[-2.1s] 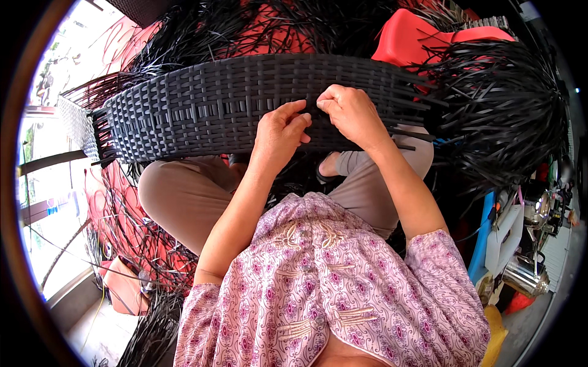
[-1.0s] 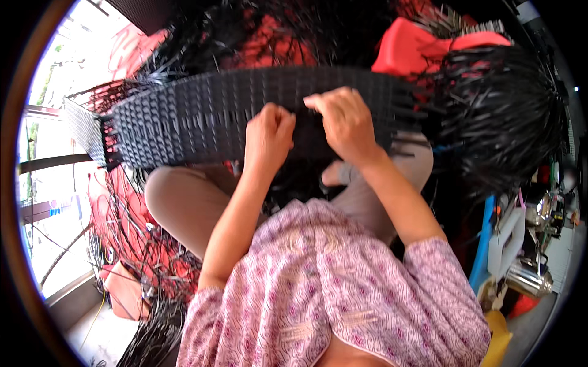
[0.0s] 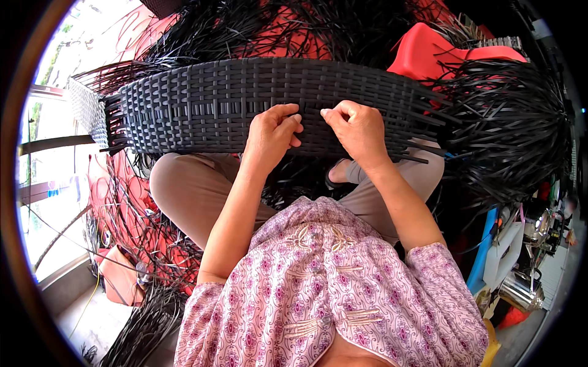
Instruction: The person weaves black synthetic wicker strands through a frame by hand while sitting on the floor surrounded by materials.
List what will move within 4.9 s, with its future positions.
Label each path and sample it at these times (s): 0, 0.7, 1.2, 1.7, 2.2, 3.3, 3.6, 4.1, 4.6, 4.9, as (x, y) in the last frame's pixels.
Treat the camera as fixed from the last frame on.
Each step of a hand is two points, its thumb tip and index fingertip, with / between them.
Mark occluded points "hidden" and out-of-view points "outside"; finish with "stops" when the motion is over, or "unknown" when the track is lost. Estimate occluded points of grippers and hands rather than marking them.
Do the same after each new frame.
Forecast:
black synthetic wicker strand: (314, 113) (308, 113) (280, 110) (295, 113) (285, 110) (291, 108) (285, 110) (282, 109) (279, 108) (259, 106)
left hand: (297, 117)/(296, 109) (297, 116)/(295, 109) (246, 111)/(244, 115) (254, 112)/(255, 113) (293, 115)/(297, 106) (272, 113)/(272, 107) (271, 113)/(269, 108) (271, 111)/(270, 107) (264, 109)/(259, 111) (236, 112)/(233, 118)
right hand: (326, 111)/(334, 121) (315, 109)/(331, 119) (305, 122)/(308, 104) (315, 105)/(309, 116) (298, 138)/(297, 128) (301, 101)/(308, 107) (295, 107)/(307, 115) (289, 106)/(303, 113) (280, 117)/(289, 106) (279, 90)/(289, 62)

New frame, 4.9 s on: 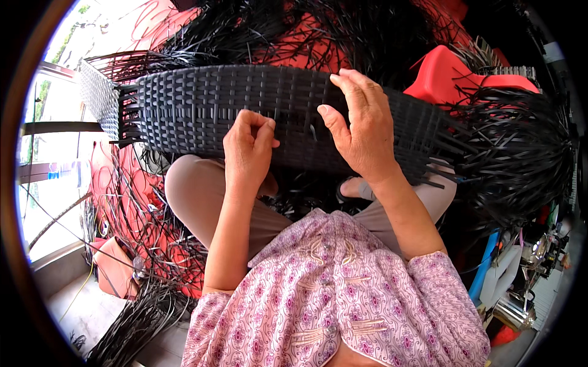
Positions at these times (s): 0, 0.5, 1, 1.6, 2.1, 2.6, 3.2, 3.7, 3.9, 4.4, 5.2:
black synthetic wicker strand: (294, 119) (277, 133) (296, 113) (289, 121) (288, 122) (293, 126) (294, 122) (290, 120) (291, 122) (291, 120) (280, 118)
left hand: (270, 122)/(265, 128) (259, 138)/(253, 141) (261, 126)/(260, 123) (274, 125)/(273, 118) (280, 126)/(280, 117) (277, 138)/(279, 118) (302, 149)/(280, 120) (283, 132)/(279, 119) (288, 138)/(281, 122) (291, 136)/(284, 124) (280, 130)/(273, 117)
right hand: (323, 108)/(337, 81) (288, 134)/(282, 111) (314, 115)/(313, 121) (299, 119)/(309, 123) (296, 120)/(304, 122) (300, 122)/(308, 124) (302, 119)/(312, 123) (301, 119)/(308, 122) (302, 121)/(307, 123) (302, 119)/(304, 122) (287, 115)/(297, 119)

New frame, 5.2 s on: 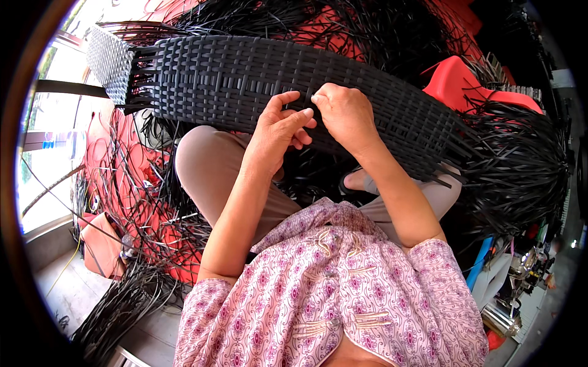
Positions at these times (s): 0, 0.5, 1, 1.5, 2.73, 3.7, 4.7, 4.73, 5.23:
black synthetic wicker strand: (308, 99) (305, 99) (307, 97) (296, 106) (240, 82) (236, 82) (231, 86) (231, 85) (243, 89)
left hand: (310, 109)/(299, 97) (297, 99)/(287, 95) (301, 98)/(295, 93) (287, 100)/(279, 102) (211, 78)/(212, 71) (211, 73)/(210, 64) (205, 77)/(203, 71) (206, 77)/(204, 70) (206, 86)/(204, 79)
right hand: (316, 97)/(323, 102) (311, 96)/(321, 102) (314, 96)/(321, 101) (303, 110)/(313, 108) (387, 77)/(396, 77) (390, 73)/(400, 73) (388, 78)/(398, 78) (388, 79)/(398, 78) (392, 83)/(401, 77)

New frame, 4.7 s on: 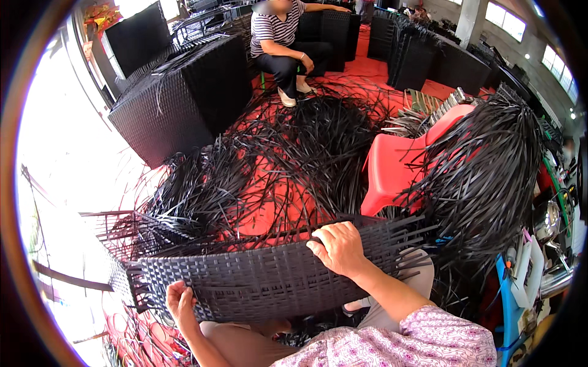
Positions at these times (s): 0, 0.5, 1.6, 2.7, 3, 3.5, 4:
black synthetic wicker strand: (208, 290) (217, 293) (229, 329) (246, 292) stops
left hand: (187, 289)/(183, 284) (190, 298)/(187, 293) (224, 336)/(217, 334) (241, 296)/(235, 292) (245, 288)/(237, 289) stops
right hand: (311, 245)/(320, 237) (314, 249)/(320, 238) (240, 330)/(238, 323) (251, 290)/(259, 292) (253, 286)/(262, 288) stops

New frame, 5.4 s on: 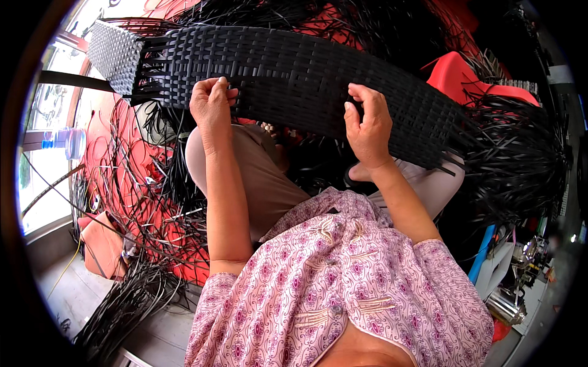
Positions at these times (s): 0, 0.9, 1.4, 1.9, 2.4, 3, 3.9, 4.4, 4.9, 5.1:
black synthetic wicker strand: (259, 81) (261, 79) (261, 80) (271, 88) (262, 89) (258, 87) (272, 86) (279, 87) (284, 86) (284, 85)
left hand: (222, 77)/(222, 79) (221, 74)/(221, 76) (221, 75)/(221, 76) (213, 76)/(212, 77) (204, 75)/(202, 76) (205, 75)/(202, 77) (225, 78)/(222, 79) (233, 76)/(230, 78) (239, 78)/(237, 79) (240, 78)/(237, 78)
right hand: (350, 104)/(352, 86) (341, 117)/(350, 94) (348, 122)/(358, 99) (374, 142)/(380, 128) (453, 143)/(447, 137) (451, 143)/(449, 140) (458, 150)/(455, 149) stops

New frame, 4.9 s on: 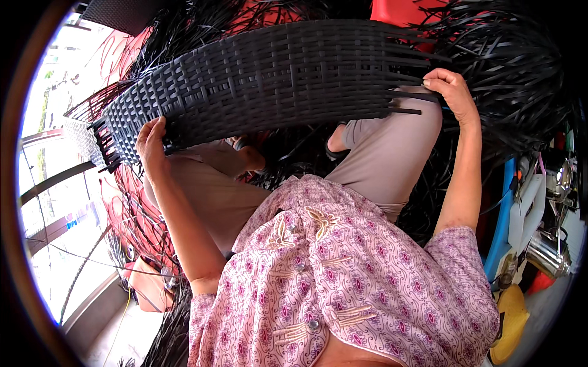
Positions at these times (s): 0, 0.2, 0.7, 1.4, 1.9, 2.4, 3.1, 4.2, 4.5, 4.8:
right hand: (428, 82)/(426, 83) (427, 82)/(425, 83) (430, 83)/(427, 83) (430, 78)/(431, 76) (443, 48)/(470, 24) (332, 80)/(315, 70) (340, 74)/(326, 60) (349, 70)/(337, 62) (339, 72)/(328, 66) (341, 71)/(330, 62)

